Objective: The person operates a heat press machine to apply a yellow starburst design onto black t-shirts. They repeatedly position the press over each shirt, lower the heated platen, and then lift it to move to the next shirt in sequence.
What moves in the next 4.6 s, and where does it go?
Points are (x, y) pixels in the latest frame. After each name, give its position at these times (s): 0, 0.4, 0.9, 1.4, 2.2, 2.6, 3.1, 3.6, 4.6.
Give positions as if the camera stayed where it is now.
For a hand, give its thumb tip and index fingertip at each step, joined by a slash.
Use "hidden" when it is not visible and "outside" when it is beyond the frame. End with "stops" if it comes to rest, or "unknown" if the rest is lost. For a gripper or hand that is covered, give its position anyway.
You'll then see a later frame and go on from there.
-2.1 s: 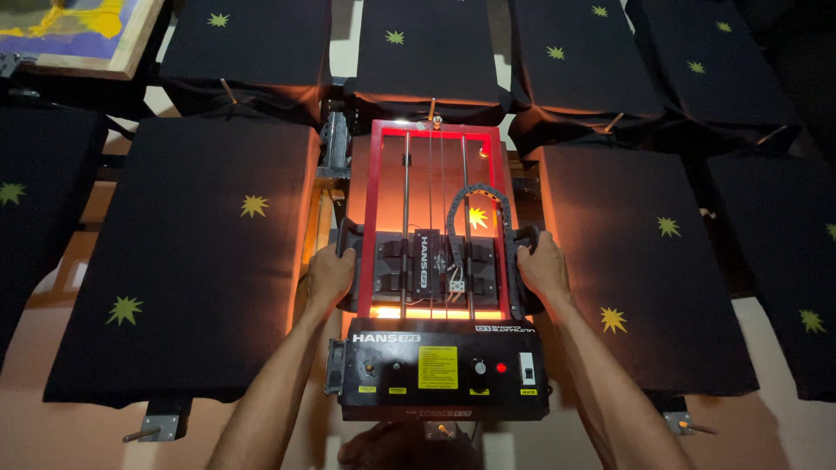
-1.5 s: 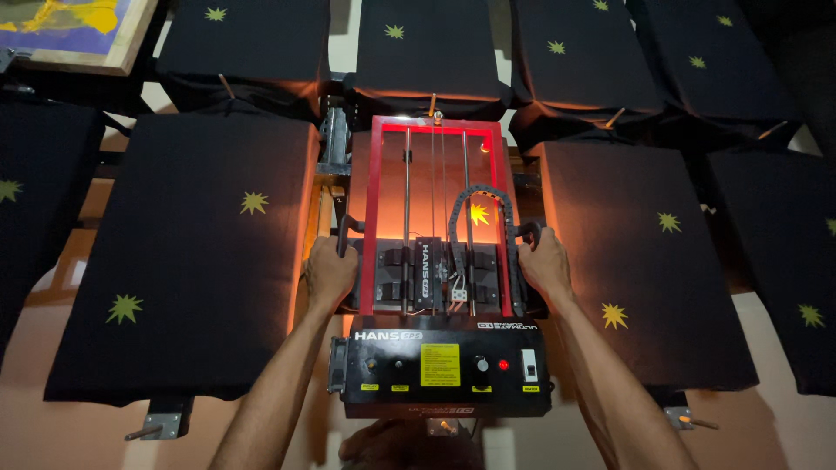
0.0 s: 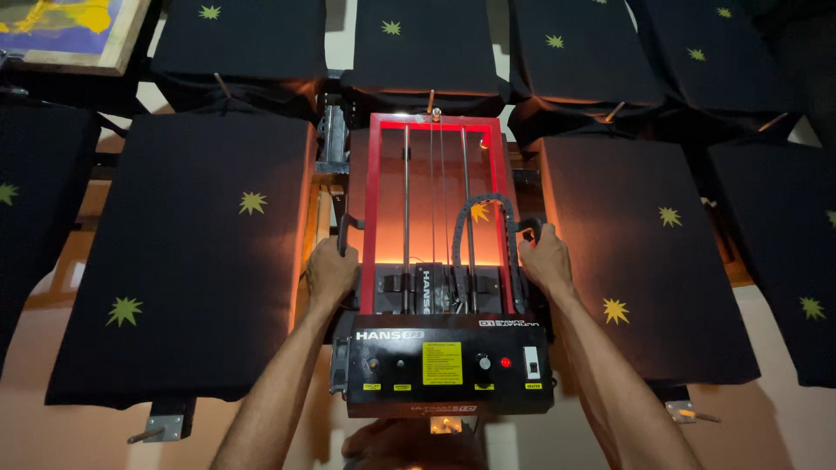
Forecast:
right hand: (523, 245)/(533, 243) (522, 245)/(534, 243) (523, 244)/(534, 242) (522, 241)/(533, 240) (527, 241)/(540, 233) (527, 241)/(546, 222) stops

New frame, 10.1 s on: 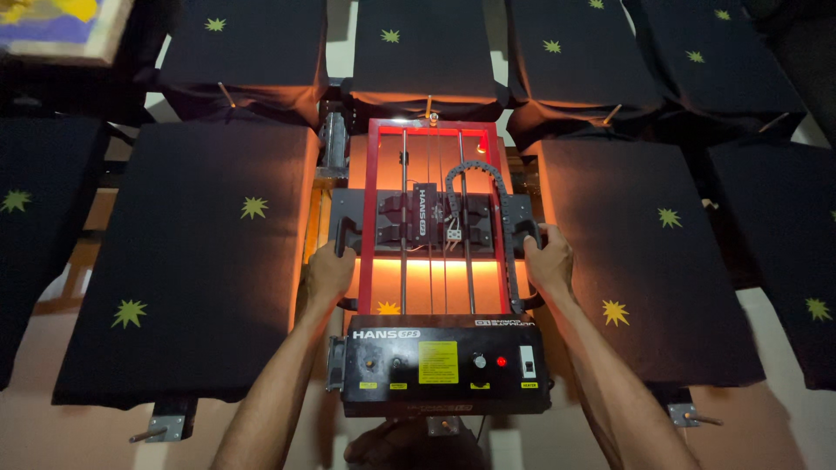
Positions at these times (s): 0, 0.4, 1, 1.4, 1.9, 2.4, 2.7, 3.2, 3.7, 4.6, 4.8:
left hand: (345, 250)/(348, 265) (350, 252)/(353, 265) (349, 252)/(349, 265) (348, 253)/(350, 266) (350, 253)/(351, 268) (346, 250)/(351, 260) (348, 253)/(348, 249) (356, 255)/(346, 231) (356, 257)/(346, 242) (353, 255)/(353, 251) (349, 253)/(350, 253)

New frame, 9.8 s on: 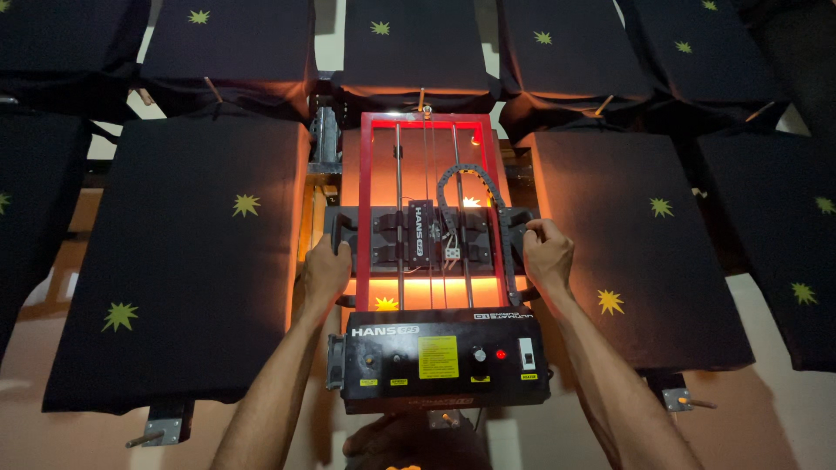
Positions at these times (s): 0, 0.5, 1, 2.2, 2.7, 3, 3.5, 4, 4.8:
left hand: (341, 246)/(347, 256) (342, 245)/(346, 253) (342, 243)/(347, 252) (341, 244)/(340, 250) (341, 243)/(343, 250) (344, 237)/(346, 256) (343, 240)/(339, 260) (341, 238)/(335, 259) (337, 239)/(330, 255)

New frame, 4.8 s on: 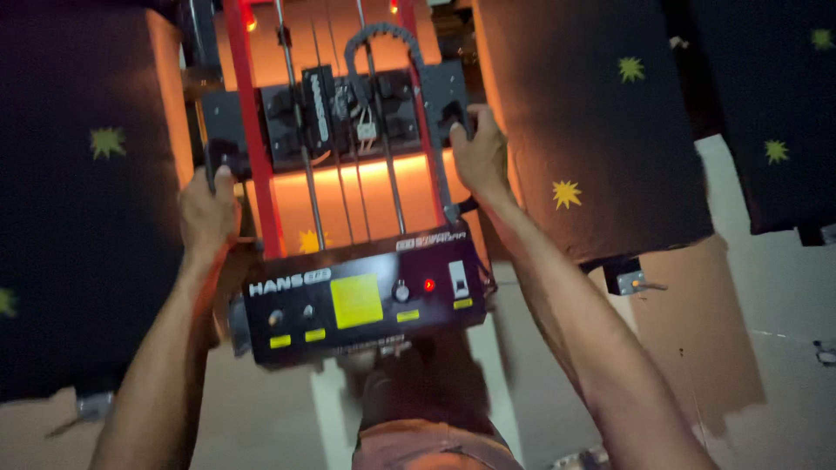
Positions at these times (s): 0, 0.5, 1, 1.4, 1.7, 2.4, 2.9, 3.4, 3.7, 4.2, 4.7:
red and black heat curing machine: (345, 176) (344, 179) (345, 176) (346, 182) (347, 183) (349, 188) (350, 186) (351, 193) (349, 198) (350, 192) (351, 200)
left hand: (224, 171)/(226, 191) (224, 170)/(226, 187) (223, 173)/(230, 191) (222, 171)/(231, 190) (222, 172)/(234, 191) (218, 169)/(234, 192) (212, 168)/(231, 194) (220, 171)/(233, 191) (217, 172)/(232, 199) (221, 166)/(247, 184) (230, 172)/(246, 186)
right hand: (451, 131)/(458, 117) (456, 131)/(461, 121) (456, 129)/(460, 122) (454, 129)/(460, 120) (459, 126)/(462, 121) (453, 127)/(459, 119) (452, 126)/(460, 121) (449, 127)/(458, 124) (450, 128)/(457, 124) (468, 134)/(461, 126) (470, 156)/(471, 137)

